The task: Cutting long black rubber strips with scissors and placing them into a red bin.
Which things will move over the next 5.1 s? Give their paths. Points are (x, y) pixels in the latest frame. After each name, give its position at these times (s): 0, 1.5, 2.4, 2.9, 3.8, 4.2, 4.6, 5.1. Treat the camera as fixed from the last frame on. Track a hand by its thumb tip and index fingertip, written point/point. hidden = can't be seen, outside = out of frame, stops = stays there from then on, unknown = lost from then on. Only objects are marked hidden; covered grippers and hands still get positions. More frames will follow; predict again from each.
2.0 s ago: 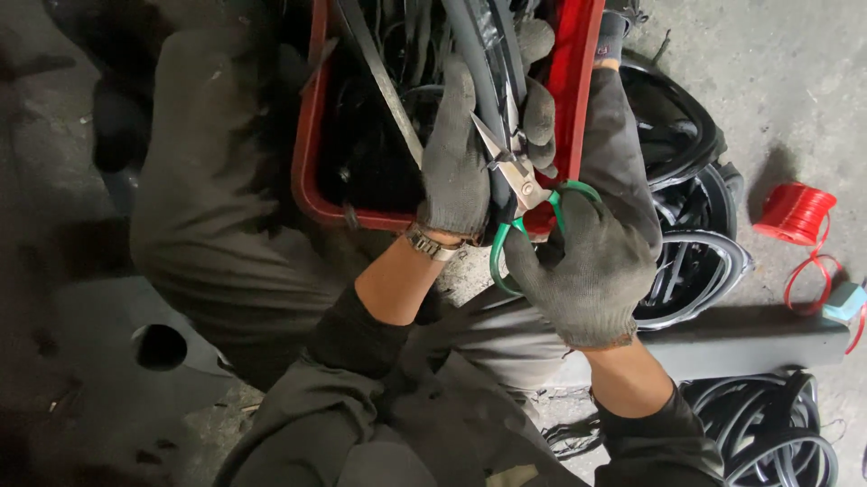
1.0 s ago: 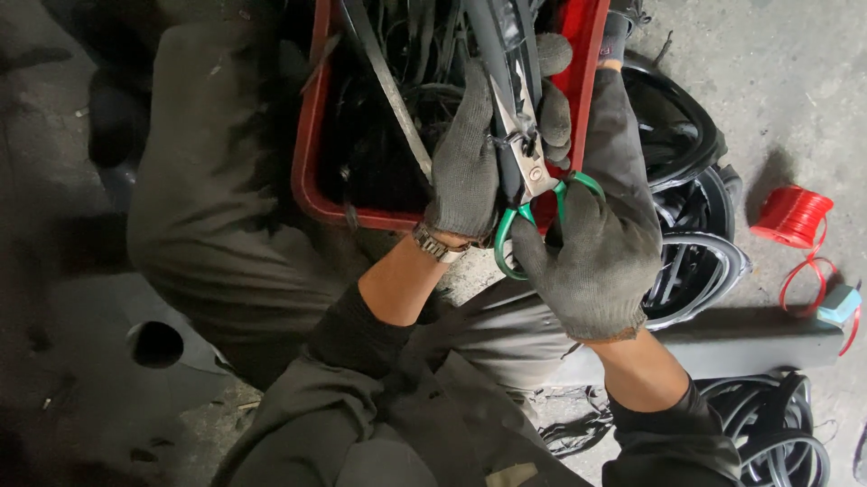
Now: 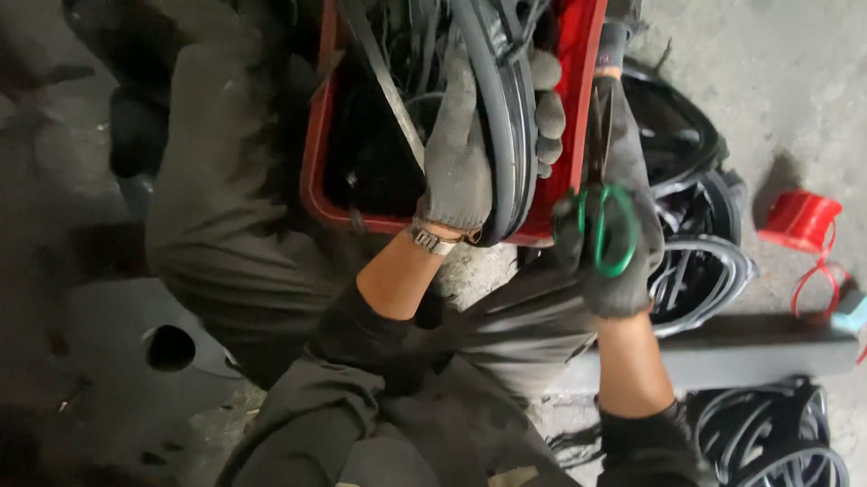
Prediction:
green-handled scissors: (597, 187) (545, 236) (539, 221) (605, 219) (576, 246) (523, 255) (522, 238) (520, 250)
long black rubber strip: (504, 95) (498, 87) (490, 84) (508, 87) (535, 73) (504, 96) (492, 100) (492, 105)
left hand: (444, 60)/(545, 84) (477, 104)/(492, 104) (455, 65)/(517, 65) (440, 48)/(548, 47) (507, 26)/(564, 23) (460, 65)/(515, 84) (475, 102)/(508, 97) (472, 115)/(500, 108)
right hand: (614, 199)/(583, 199) (538, 268)/(565, 251) (529, 253)/(565, 243) (600, 239)/(595, 216) (564, 270)/(555, 236) (519, 280)/(545, 251) (510, 266)/(547, 232) (510, 274)/(544, 247)

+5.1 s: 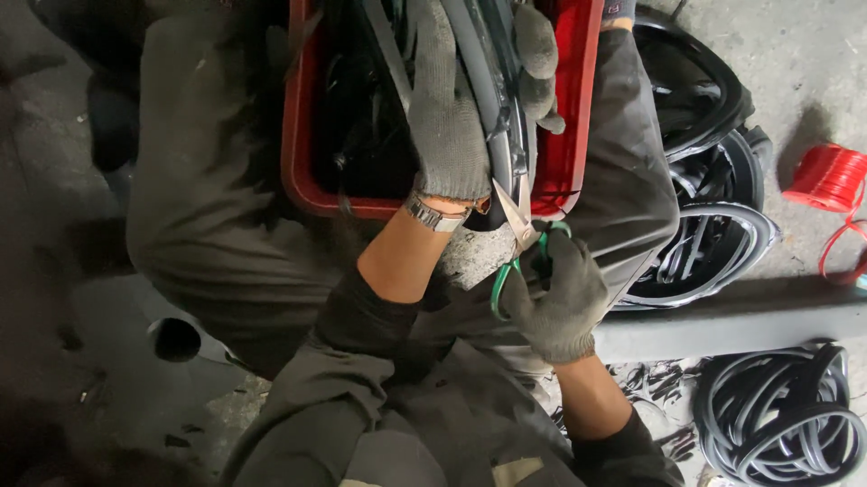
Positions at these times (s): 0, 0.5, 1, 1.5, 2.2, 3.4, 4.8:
green-handled scissors: (526, 235) (531, 209) (538, 204) (547, 203) (542, 195) (545, 226) (616, 195)
long black rubber strip: (493, 74) (497, 72) (508, 71) (501, 72) (508, 69) (506, 72) (525, 83)
left hand: (471, 87)/(503, 77) (487, 80)/(515, 69) (485, 94)/(502, 90) (474, 96)/(497, 87) (475, 86)/(508, 73) (462, 29)/(537, 58) (466, 43)/(558, 77)
right hand: (515, 261)/(551, 233) (514, 242)/(557, 212) (530, 238)/(563, 220) (539, 233)/(572, 210) (526, 226)/(576, 204) (536, 252)/(570, 223) (607, 224)/(615, 190)

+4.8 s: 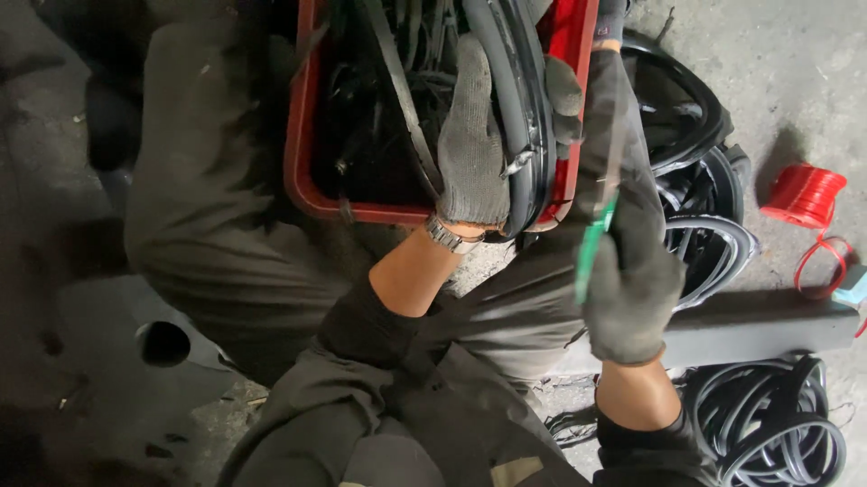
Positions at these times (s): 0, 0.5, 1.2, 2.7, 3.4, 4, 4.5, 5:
green-handled scissors: (606, 196) (561, 191) (567, 212) (577, 168) (514, 250) (501, 234) stops
long black rubber strip: (520, 88) (540, 81) (550, 82) (482, 82) (456, 83) (449, 86) (446, 97) (447, 99)
left hand: (464, 49)/(551, 83) (538, 167)/(529, 148) (468, 76)/(457, 26) (415, 43)/(510, 63) (444, 43)/(454, 31) (456, 36)/(452, 33) (442, 89)/(416, 72) (444, 88)/(416, 77)
right hand: (598, 224)/(604, 192) (519, 232)/(539, 205) (519, 249)/(537, 220) (560, 184)/(573, 181) (518, 274)/(532, 246) (495, 257)/(521, 234) (497, 254)/(523, 244) (498, 255)/(525, 255)

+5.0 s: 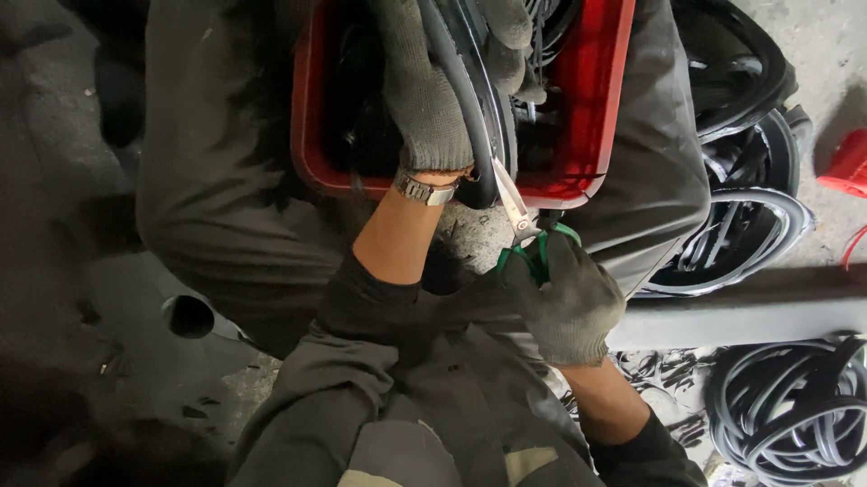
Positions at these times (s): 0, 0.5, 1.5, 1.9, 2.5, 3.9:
green-handled scissors: (523, 225) (521, 223) (583, 180) (565, 176) (546, 176) (550, 198)
long black rubber strip: (470, 68) (474, 70) (481, 73) (508, 70) (475, 76) (515, 58)
left hand: (467, 57)/(437, 43) (470, 47)/(449, 36) (438, 53)/(533, 55) (511, 115)/(466, 52) (443, 113)/(442, 98) (475, 32)/(516, 26)
right hand: (513, 251)/(543, 254) (510, 250)/(539, 253) (542, 216)/(556, 193) (513, 205)/(539, 170) (494, 217)/(517, 180) (541, 227)/(575, 208)

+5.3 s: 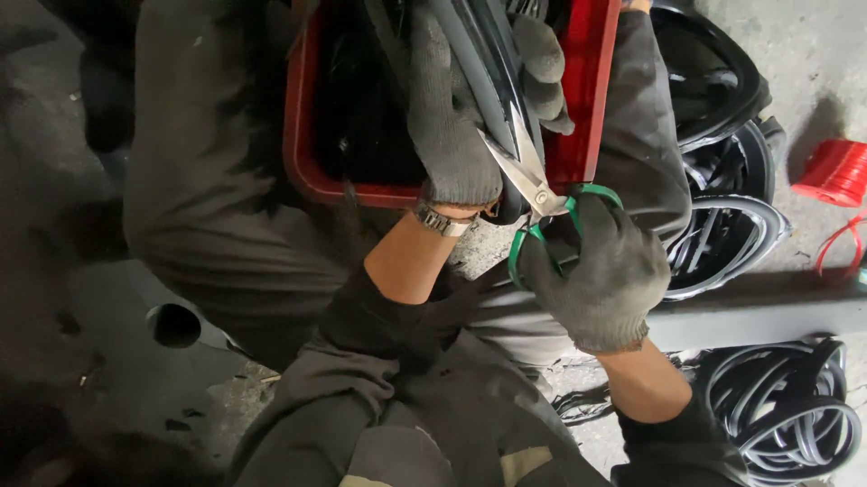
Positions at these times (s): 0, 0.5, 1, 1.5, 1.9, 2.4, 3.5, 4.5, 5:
green-handled scissors: (542, 199) (536, 199) (530, 202) (536, 193) (569, 221) (555, 222) (532, 194) (586, 200) (574, 203)
long black rubber strip: (490, 68) (492, 66) (486, 66) (481, 65) (492, 65) (489, 62) (487, 60) (497, 80) (517, 66)
left hand: (453, 81)/(488, 70) (411, 150)/(443, 140) (401, 164)/(432, 154) (396, 170)/(427, 159) (395, 169)/(427, 159) (398, 172)/(431, 161) (373, 178)/(407, 166) (453, 80)/(514, 65) (449, 40)/(495, 15)
right hand: (537, 229)/(581, 195) (525, 229)/(573, 203) (526, 232)/(569, 209) (533, 232)/(553, 221) (572, 253)/(586, 226) (550, 251)/(583, 232) (522, 229)/(568, 200) (555, 225)/(565, 194) (553, 244)/(560, 217)

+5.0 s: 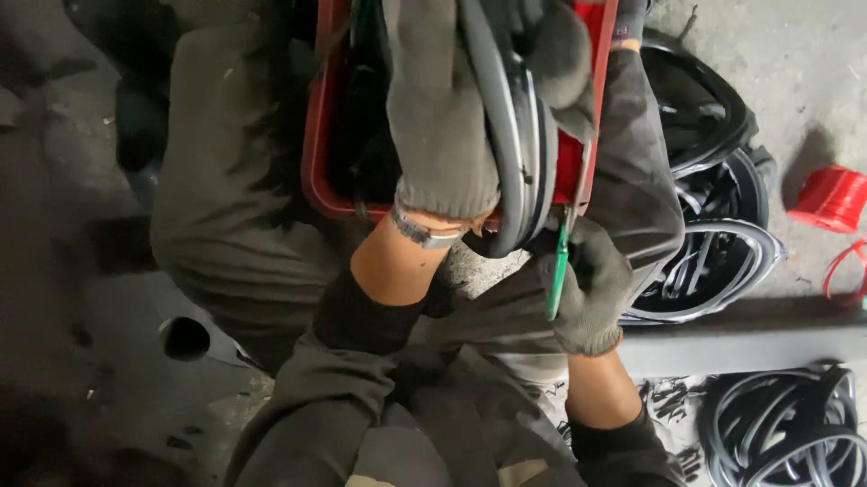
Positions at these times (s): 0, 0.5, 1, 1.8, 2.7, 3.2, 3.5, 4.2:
green-handled scissors: (570, 216) (525, 239) (515, 222) (514, 221) (548, 223) (514, 215) (516, 212) (532, 233)
long black rubber strip: (515, 95) (480, 90) (471, 92) (472, 98) (480, 100) (487, 101) stops
left hand: (456, 73)/(495, 53) (445, 75)/(463, 63) (431, 61)/(446, 53) (436, 81)/(446, 78) (427, 53)/(507, 80) (445, 69)/(492, 70) (444, 76)/(477, 72) (452, 80)/(496, 83)
right hand: (552, 255)/(557, 229) (521, 259)/(539, 256) (506, 245)/(533, 214) (503, 244)/(531, 248) (553, 251)/(552, 228) (498, 241)/(539, 218) (502, 237)/(536, 212) (531, 259)/(554, 232)

